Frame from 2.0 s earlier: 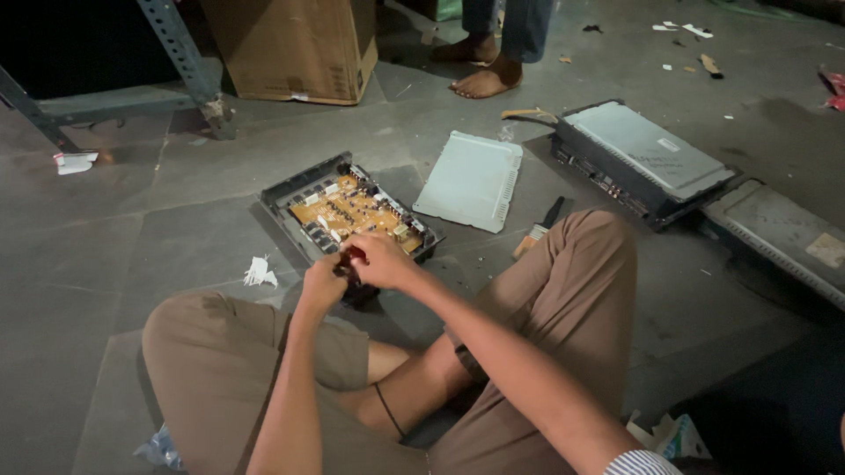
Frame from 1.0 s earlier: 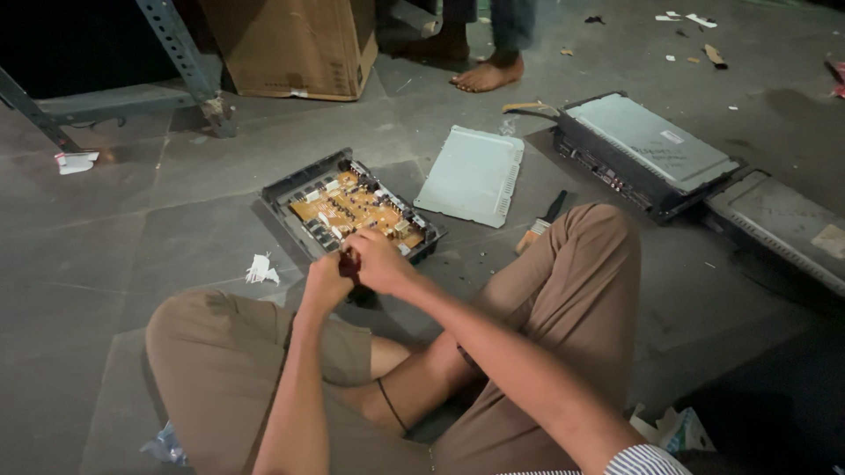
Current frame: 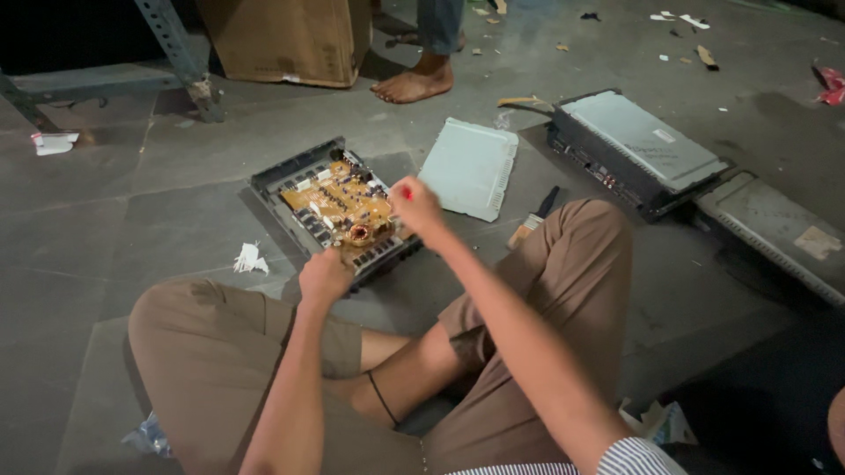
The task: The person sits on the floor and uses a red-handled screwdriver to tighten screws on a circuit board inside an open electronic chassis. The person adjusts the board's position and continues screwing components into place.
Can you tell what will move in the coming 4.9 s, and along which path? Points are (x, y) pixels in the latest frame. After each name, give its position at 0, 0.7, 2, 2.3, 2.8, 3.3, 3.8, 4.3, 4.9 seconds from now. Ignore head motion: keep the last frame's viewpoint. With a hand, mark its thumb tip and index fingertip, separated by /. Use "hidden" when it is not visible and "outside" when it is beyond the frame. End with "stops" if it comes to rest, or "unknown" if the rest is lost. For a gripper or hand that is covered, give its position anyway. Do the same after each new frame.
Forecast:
red-handled screwdriver: (405, 194) hidden hidden hidden (360, 228) hidden hidden hidden hidden
left hand: (348, 262)/(343, 263) (337, 249)/(330, 248) (312, 231)/(320, 237) (288, 231)/(326, 219) (274, 238)/(344, 215) (301, 228)/(327, 205) (293, 231)/(331, 203) (290, 225)/(328, 199) (278, 226)/(328, 204)
right hand: (389, 196)/(390, 195) (453, 262)/(454, 257) (451, 233)/(460, 227) (445, 225)/(455, 221) (346, 241)/(343, 242) (471, 204)/(473, 207) (476, 244)/(479, 250) (472, 236)/(477, 224) (467, 250)/(473, 248)

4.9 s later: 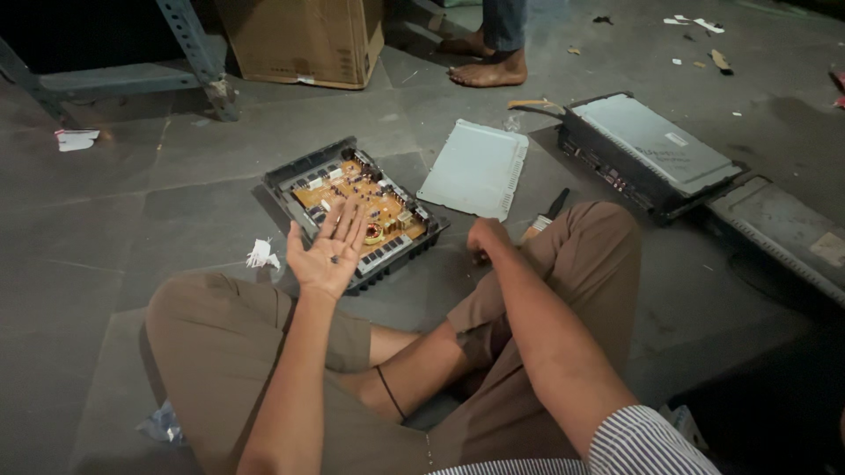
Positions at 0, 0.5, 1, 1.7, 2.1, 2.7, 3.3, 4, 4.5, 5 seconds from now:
open electronic chassis with circuit board: (357, 211) (357, 211) (357, 211) (355, 211) (357, 212) (361, 224) (355, 219) (358, 216) (356, 231) (366, 232)
red-handled screwdriver: hidden hidden (362, 228) hidden hidden (452, 266) hidden hidden hidden hidden
left hand: (291, 220)/(340, 198) (316, 220)/(359, 207) (333, 221)/(353, 220) (295, 248)/(302, 254) (300, 241)/(302, 253) (328, 241)/(310, 239) (347, 248)/(333, 257) (362, 254)/(334, 244) (374, 265)/(345, 263) (361, 267)/(335, 267)
right hand: (476, 249)/(482, 247) (434, 225)/(447, 226) (352, 240)/(345, 231) (393, 248)/(403, 252) (400, 249)/(409, 251) (429, 266)/(446, 268) (435, 239)/(440, 245) (420, 268)/(434, 233) (446, 258)/(446, 230) (459, 253)/(459, 240)

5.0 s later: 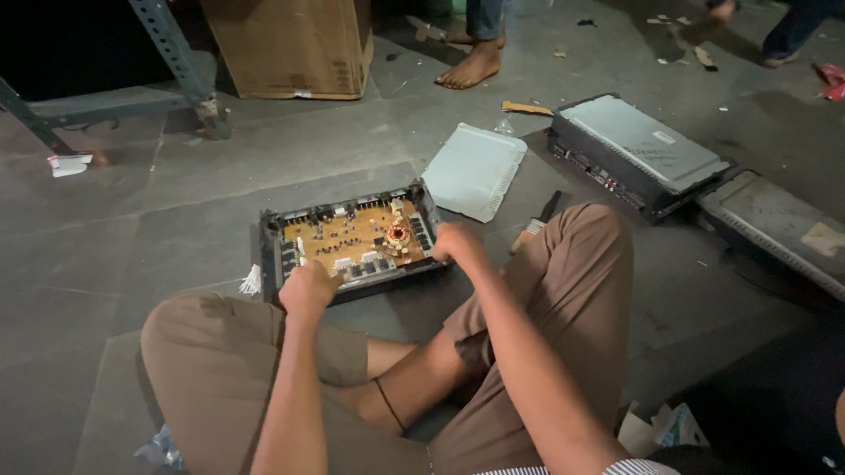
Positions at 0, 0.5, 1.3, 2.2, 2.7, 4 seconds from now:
red-handled screwdriver: hidden (410, 207) (362, 241) (393, 230) (385, 240) hidden
left hand: (349, 277)/(322, 278) (343, 256)/(338, 258) (341, 266)/(347, 259) (344, 265)/(352, 261) (341, 259)/(345, 252) (339, 260)/(340, 255)
right hand: (447, 256)/(446, 243) (394, 213)/(406, 204) (355, 249)/(357, 231) (386, 235)/(384, 222) (377, 248)/(384, 236) (375, 243)/(363, 235)

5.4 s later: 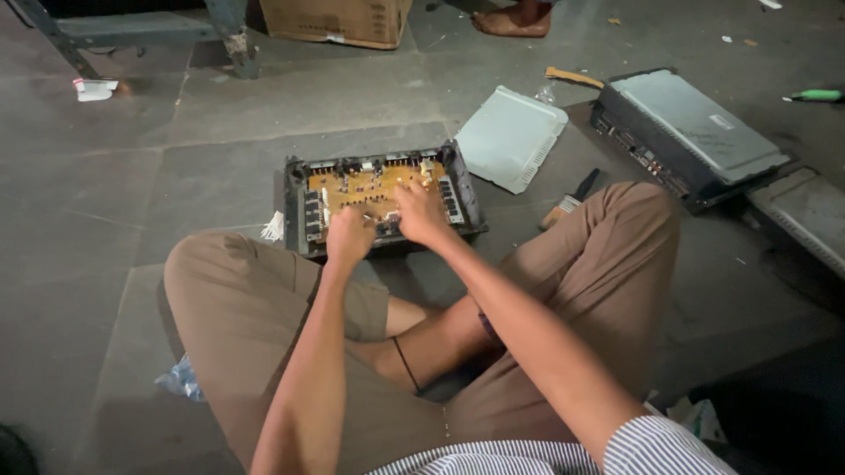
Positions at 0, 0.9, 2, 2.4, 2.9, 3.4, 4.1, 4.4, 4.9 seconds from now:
left hand: (370, 221)/(374, 215) (370, 222)/(375, 217) (406, 214)/(400, 211) (404, 213)/(406, 202) (414, 215)/(409, 208) (408, 212)/(406, 203) stops
right hand: (405, 210)/(402, 202) (415, 208)/(408, 199) (404, 203)/(411, 196) (410, 206)/(410, 197) (411, 201)/(415, 190) (406, 205)/(417, 196) (407, 207)/(408, 192) (412, 201)/(407, 196) (408, 205)/(406, 188)

